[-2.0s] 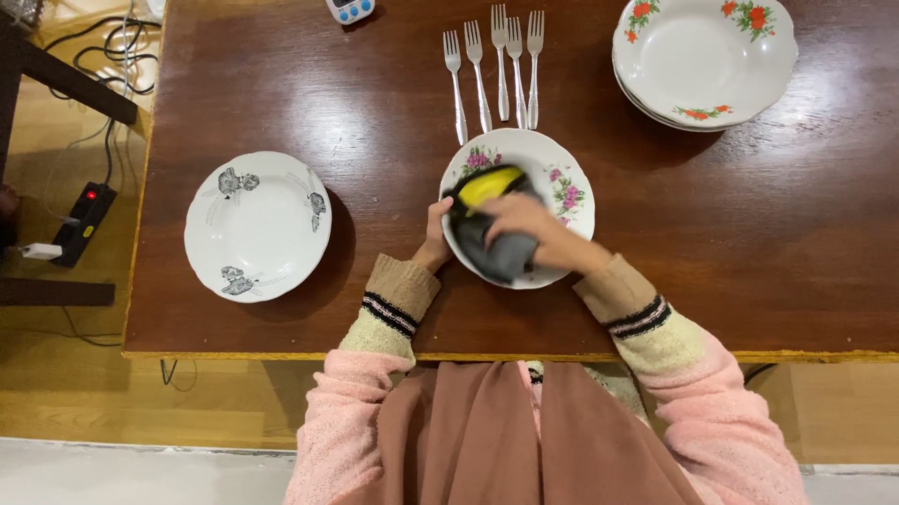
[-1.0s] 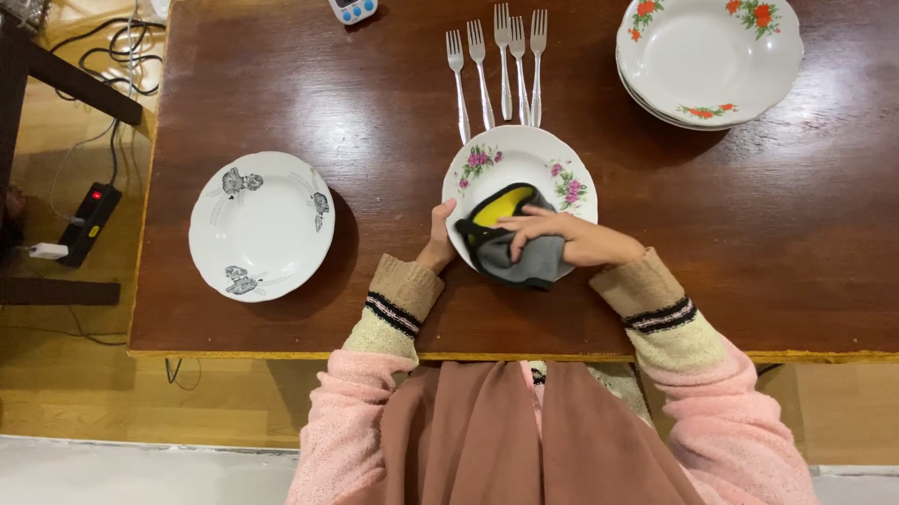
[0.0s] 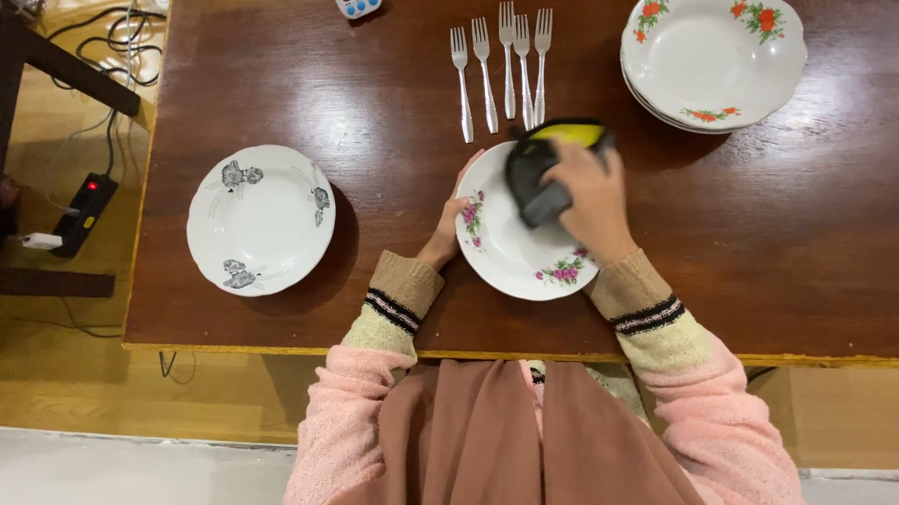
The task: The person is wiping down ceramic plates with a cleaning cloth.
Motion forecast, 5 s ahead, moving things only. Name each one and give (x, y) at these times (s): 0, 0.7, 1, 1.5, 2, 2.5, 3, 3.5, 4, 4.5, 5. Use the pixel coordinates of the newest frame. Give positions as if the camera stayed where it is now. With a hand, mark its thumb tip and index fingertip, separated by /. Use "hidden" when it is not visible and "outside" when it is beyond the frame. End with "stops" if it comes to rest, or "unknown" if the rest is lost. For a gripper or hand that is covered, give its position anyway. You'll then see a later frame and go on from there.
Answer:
gray and yellow cleaning cloth: (553, 168) (513, 200) (544, 179) (549, 167) (560, 165) (551, 167) (560, 164) (557, 166) (556, 167) (551, 172) (518, 203)
left hand: (471, 193)/(485, 153) (464, 198)/(469, 153) (460, 196)/(481, 169) (450, 187)/(485, 183) (454, 187)/(490, 183) (474, 209)/(475, 166) (464, 201)/(481, 168) (459, 191)/(490, 185) (454, 186)/(490, 183) stops
right hand: (562, 210)/(545, 191) (534, 230)/(525, 216) (569, 203)/(549, 185) (535, 198)/(538, 182) (558, 203)/(548, 184) (554, 207)/(540, 191) (567, 195)/(549, 173) (552, 207)/(538, 184) (562, 204)/(543, 187) (563, 207)/(539, 189) (540, 223)/(511, 203)

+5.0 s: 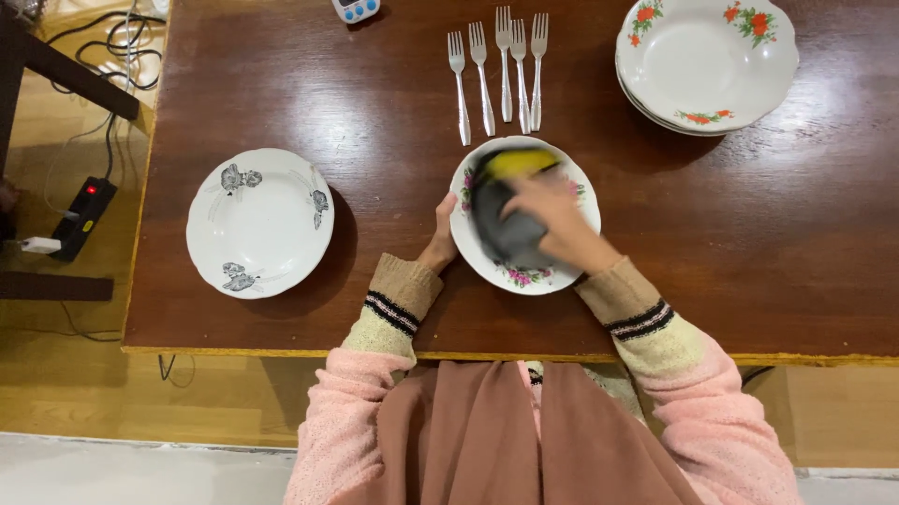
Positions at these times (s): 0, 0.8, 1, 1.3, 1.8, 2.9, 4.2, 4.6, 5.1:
gray and yellow cleaning cloth: (515, 205) (547, 168) (494, 216) (550, 169) (549, 170) (523, 185) (534, 182) (514, 203) (559, 170)
left hand: (449, 186)/(485, 184) (456, 199)/(476, 159) (455, 201)/(468, 157) (458, 202)/(467, 153) (462, 201)/(475, 159) (478, 210)/(478, 164) (473, 213)/(469, 151) (460, 193)/(469, 152) (465, 201)/(468, 162)
right hand: (537, 225)/(508, 205) (545, 210)/(529, 182) (500, 247)/(486, 215) (554, 208)/(532, 185) (568, 206)/(545, 180) (538, 218)/(519, 197) (542, 208)/(529, 196) (540, 226)/(519, 217) (565, 204)/(544, 186)

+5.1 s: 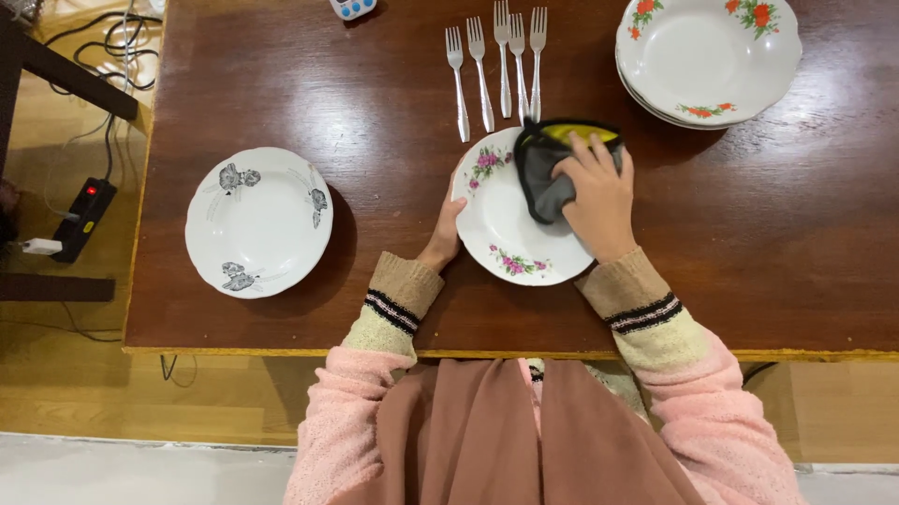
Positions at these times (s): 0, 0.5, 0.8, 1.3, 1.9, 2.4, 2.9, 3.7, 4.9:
gray and yellow cleaning cloth: (560, 167) (548, 170) (544, 179) (565, 161) (510, 203) (549, 169) (504, 203) (497, 219) (553, 172)
left hand: (466, 200)/(469, 160) (463, 197)/(471, 158) (462, 196)/(470, 177) (473, 200)/(475, 153) (474, 201)/(467, 160) (467, 215)/(486, 180) (454, 194)/(490, 189) (452, 192)/(489, 192) (471, 196)/(491, 164)
right hand: (567, 202)/(546, 183) (560, 211)/(538, 189) (564, 209)/(536, 194) (572, 203)/(552, 180) (535, 223)/(506, 206) (559, 190)/(543, 178) (508, 233)/(506, 215) (525, 239)/(493, 223) (564, 200)/(543, 182)

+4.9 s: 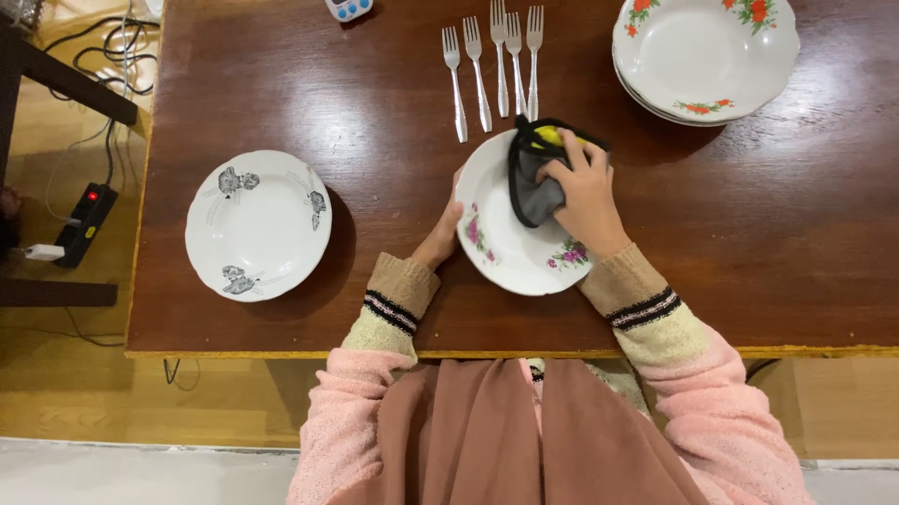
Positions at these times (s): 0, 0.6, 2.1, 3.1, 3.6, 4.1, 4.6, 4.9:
gray and yellow cleaning cloth: (551, 170) (542, 166) (492, 205) (528, 179) (557, 163) (565, 155) (496, 215) (512, 190)
left hand: (468, 195)/(488, 163) (458, 191)/(473, 156) (462, 196)/(460, 162) (475, 204)/(464, 150) (465, 198)/(465, 148) (488, 216)/(467, 151) (465, 195)/(477, 155) (462, 192)/(477, 149)
right hand: (562, 197)/(541, 179) (552, 211)/(531, 189) (497, 235)/(491, 212) (547, 205)/(523, 189) (560, 198)/(542, 177) (579, 188)/(556, 168) (519, 243)/(490, 229) (533, 220)/(510, 205)

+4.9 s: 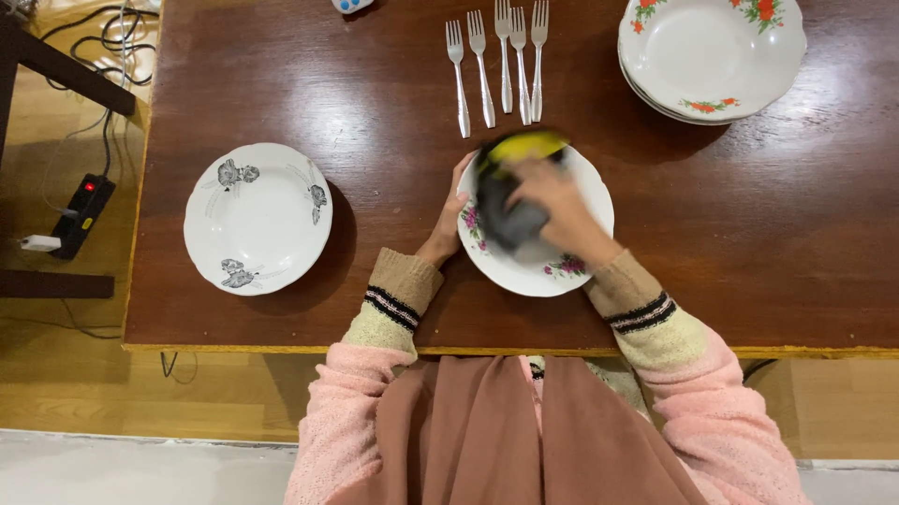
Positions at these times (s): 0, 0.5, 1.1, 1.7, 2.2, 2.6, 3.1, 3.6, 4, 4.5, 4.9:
white plate with purple flowers: (535, 216) (531, 214) (531, 208) (530, 214) (531, 201) (529, 198) (528, 214) (527, 199) (525, 196) (530, 194) (525, 225)
gray and yellow cleaning cloth: (517, 189) (503, 216) (531, 194) (500, 210) (516, 199) (503, 207) (543, 172) (566, 156) (565, 165) (570, 165) (528, 177)
left hand: (466, 191)/(482, 148) (461, 192)/(473, 148) (474, 203)/(474, 148) (467, 202)/(477, 168) (469, 204)/(467, 160) (468, 200)/(467, 151) (456, 187)/(491, 178) (472, 202)/(484, 174) (474, 199)/(488, 169) (478, 208)/(484, 172) (453, 185)/(485, 175)
right hand: (538, 220)/(514, 204) (538, 240)/(505, 230) (566, 219)/(527, 209) (527, 240)/(503, 222) (548, 221)/(520, 212) (528, 229)/(515, 220) (552, 193)/(538, 184) (561, 193)/(548, 180) (568, 194)/(555, 180) (581, 200)/(560, 184) (543, 213)/(518, 199)

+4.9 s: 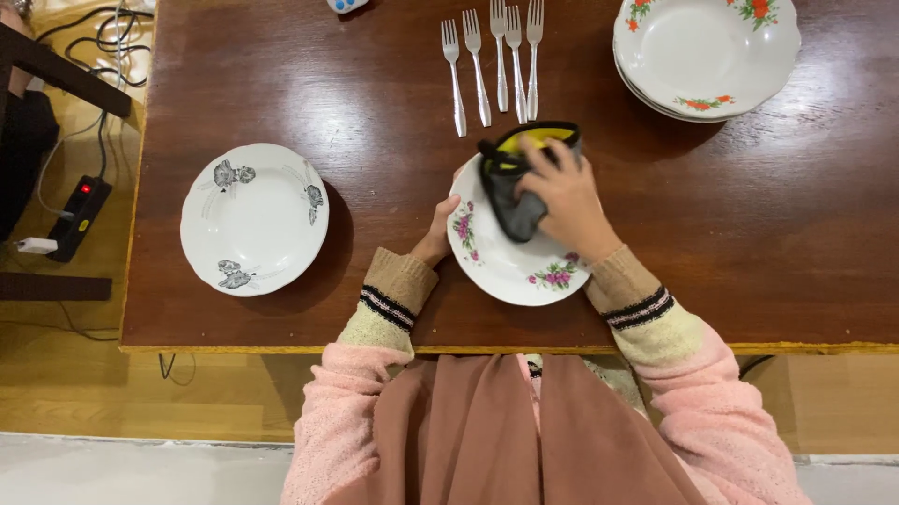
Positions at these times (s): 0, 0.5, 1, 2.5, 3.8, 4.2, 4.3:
white plate with purple flowers: (523, 224) (523, 205) stops
gray and yellow cleaning cloth: (525, 177) (522, 187) (512, 206) (508, 187) (507, 198) (551, 164) (503, 206)
left hand: (451, 185)/(483, 175) (455, 192)/(460, 138) (449, 189)/(450, 137) (449, 190)/(447, 137) (450, 189)/(454, 140) stops
right hand: (541, 213)/(516, 199) (542, 217)/(519, 204) (540, 225)/(516, 216) (533, 234)/(489, 190) (533, 223)/(510, 213) (549, 201)/(533, 176) (526, 230)/(504, 216)

